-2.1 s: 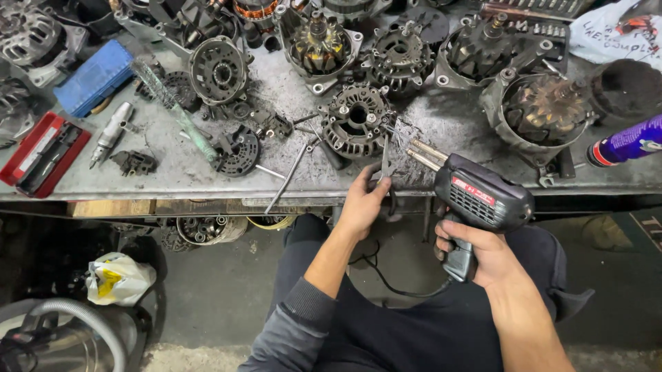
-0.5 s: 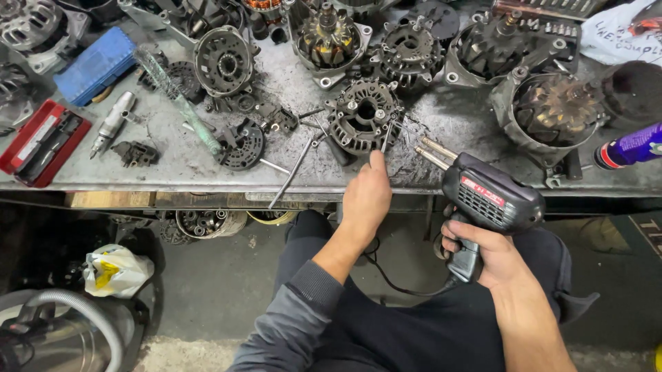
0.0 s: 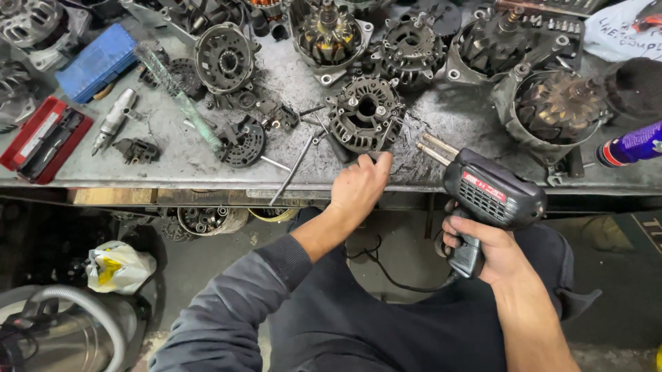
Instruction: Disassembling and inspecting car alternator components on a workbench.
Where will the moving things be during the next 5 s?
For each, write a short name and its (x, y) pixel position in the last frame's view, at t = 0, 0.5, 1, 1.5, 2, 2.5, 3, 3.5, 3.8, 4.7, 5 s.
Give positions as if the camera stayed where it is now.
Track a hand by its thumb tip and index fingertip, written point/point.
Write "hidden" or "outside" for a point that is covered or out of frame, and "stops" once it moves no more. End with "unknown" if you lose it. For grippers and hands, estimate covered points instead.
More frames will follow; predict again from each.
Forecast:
black soldering gun: (489, 192) (488, 190) (488, 187) (490, 192) (490, 191) (487, 191) (486, 190) (488, 189) (506, 190) (424, 158) (423, 159)
needle-nose pliers: (382, 147) (382, 150) (377, 135) (378, 149) (383, 153) (383, 157) (378, 165) (362, 173) (335, 184) (317, 212) (317, 202)
left hand: (370, 161)/(374, 159) (397, 159)/(385, 153) (362, 146)/(361, 140) (387, 157)/(385, 155) (392, 159)/(385, 154) (393, 161)/(394, 162) (394, 176)/(392, 176) (365, 184)/(366, 178) (343, 192)/(342, 189) (320, 219)/(319, 215) (323, 211)/(326, 208)
right hand: (457, 224)/(456, 209) (456, 222)/(454, 205) (456, 220)/(457, 206) (458, 223)/(459, 213) (461, 225)/(452, 213) (457, 225)/(458, 212) (455, 223)/(456, 209) (456, 222)/(456, 207) (468, 223)/(467, 202) (425, 187)/(449, 166) (421, 191)/(447, 162)

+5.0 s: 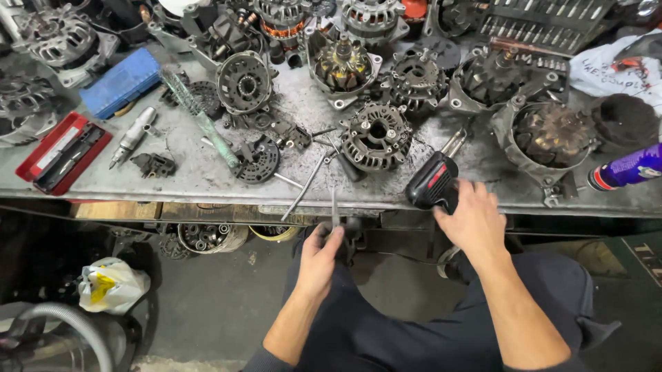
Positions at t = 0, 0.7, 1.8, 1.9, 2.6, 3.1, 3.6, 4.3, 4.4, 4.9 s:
needle-nose pliers: (335, 220) (396, 179) (397, 176) (397, 176) (394, 174) (394, 176) (402, 194) (193, 202) (183, 196) (197, 177)
left hand: (340, 228)/(343, 226) (397, 185)/(391, 183) (400, 181)/(393, 181) (399, 180)/(394, 181) (391, 174)/(394, 179) (396, 186)/(387, 183) (403, 202)/(396, 198) (202, 199)/(198, 199) (196, 195)/(190, 197) (203, 183)/(189, 179)
right hand: (433, 211)/(456, 185) (420, 221)/(426, 205) (426, 231)/(429, 209) (427, 230)/(430, 210) (423, 231)/(430, 211) (427, 232)/(432, 212) (435, 226)/(438, 207) (431, 237)/(432, 214) (429, 238)/(428, 214) (413, 240)/(418, 221)

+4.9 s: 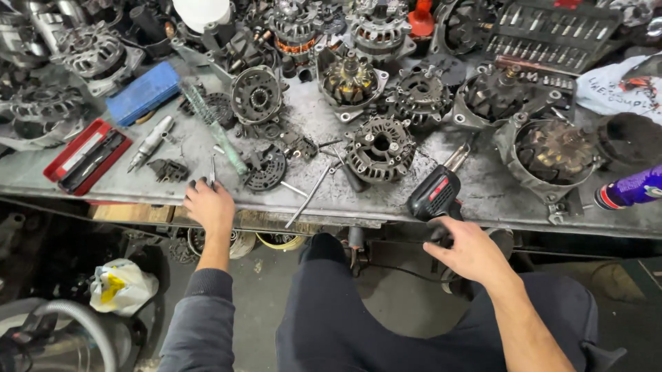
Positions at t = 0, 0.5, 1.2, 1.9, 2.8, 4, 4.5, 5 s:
black soldering gun: (435, 195) (439, 195) (445, 195) (444, 191) hidden (482, 192) stops
slotted alternator rear housing: (379, 150) (379, 150) (377, 149) (380, 154) (425, 163) (401, 161) (397, 182) (396, 168)
dark stator ring: hidden hidden hidden hidden (434, 205) (403, 201) stops
left hand: (217, 186)/(204, 181) (320, 179)/(287, 152) (368, 182)/(348, 136) (375, 183)/(348, 138) (370, 169)/(405, 172) (354, 173)/(377, 163) (338, 178)/(383, 174) (362, 169)/(376, 164)
right hand: (422, 247)/(428, 228) (420, 246)/(424, 226) (430, 247)/(428, 227) (430, 227)/(431, 209) (497, 161)/(466, 144) (461, 167)/(434, 160) (468, 178)/(431, 171) (453, 165)/(416, 168)

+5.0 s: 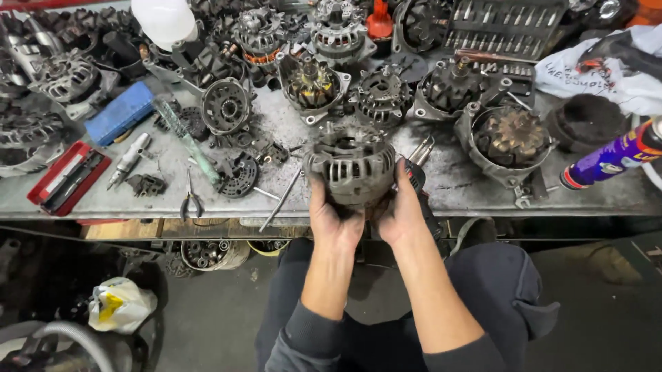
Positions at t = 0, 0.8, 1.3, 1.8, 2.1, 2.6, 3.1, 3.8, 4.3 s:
slotted alternator rear housing: (352, 165) (361, 166) (352, 172) (372, 170) (373, 175) (369, 180) (364, 184) (366, 181) (356, 187)
dark stator ring: (355, 195) (366, 201) (353, 199) (374, 207) hidden hidden hidden hidden hidden
left hand: (312, 169)/(328, 162) (326, 175)/(345, 171) (328, 173)/(336, 178) (321, 176)/(349, 171) (325, 183)/(349, 182) (314, 180)/(349, 178) (306, 184)/(349, 180) (317, 192)/(341, 186) (306, 189)/(339, 182)
right hand: (405, 158)/(373, 164) (398, 162)/(380, 161) (396, 163)/(373, 167) (428, 167)/(393, 161) (429, 170)/(396, 163) (424, 172)/(394, 171) (421, 168)/(382, 169) (426, 169)/(389, 166) (412, 178)/(382, 175)

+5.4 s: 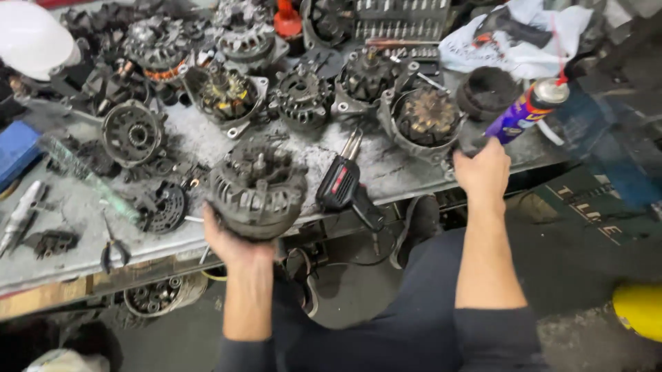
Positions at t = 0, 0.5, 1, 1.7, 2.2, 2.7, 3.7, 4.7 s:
slotted alternator rear housing: (257, 186) (262, 201) (256, 198) (256, 197) (240, 113) (251, 112) (250, 128) (276, 148)
dark stator ring: (255, 220) (260, 230) (254, 229) (249, 220) (227, 157) (225, 168) (222, 178) (180, 205)
hammer with dark handle: (471, 139) (465, 131) (472, 132) (498, 46) (338, 207) (321, 235) (304, 155) (390, 189)
left hand: (200, 197)/(223, 184) (215, 199)/(229, 192) (210, 199)/(225, 192) (211, 192)/(221, 187) (154, 122)/(187, 122) (129, 123)/(177, 138) (142, 133)/(189, 157) (95, 191)/(135, 177)
right hand: (441, 160)/(461, 146) (458, 148)/(466, 143) (465, 144)/(470, 143) (480, 97)/(500, 91) (344, 181)/(355, 183) (341, 190)/(357, 196) (340, 166)/(353, 178) (402, 212)/(422, 221)

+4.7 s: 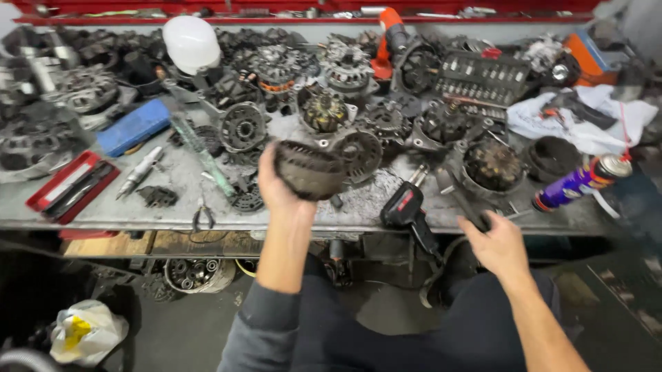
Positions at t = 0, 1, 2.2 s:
dark stator ring: (308, 170) (286, 242) (316, 181)
hammer with dark handle: (458, 196) (542, 266) (531, 234)
left hand: (268, 145)/(284, 145) (250, 233)/(266, 216) (283, 180)/(299, 179)
right hand: (460, 221)/(473, 234) (545, 290)/(566, 305) (519, 259)/(554, 264)

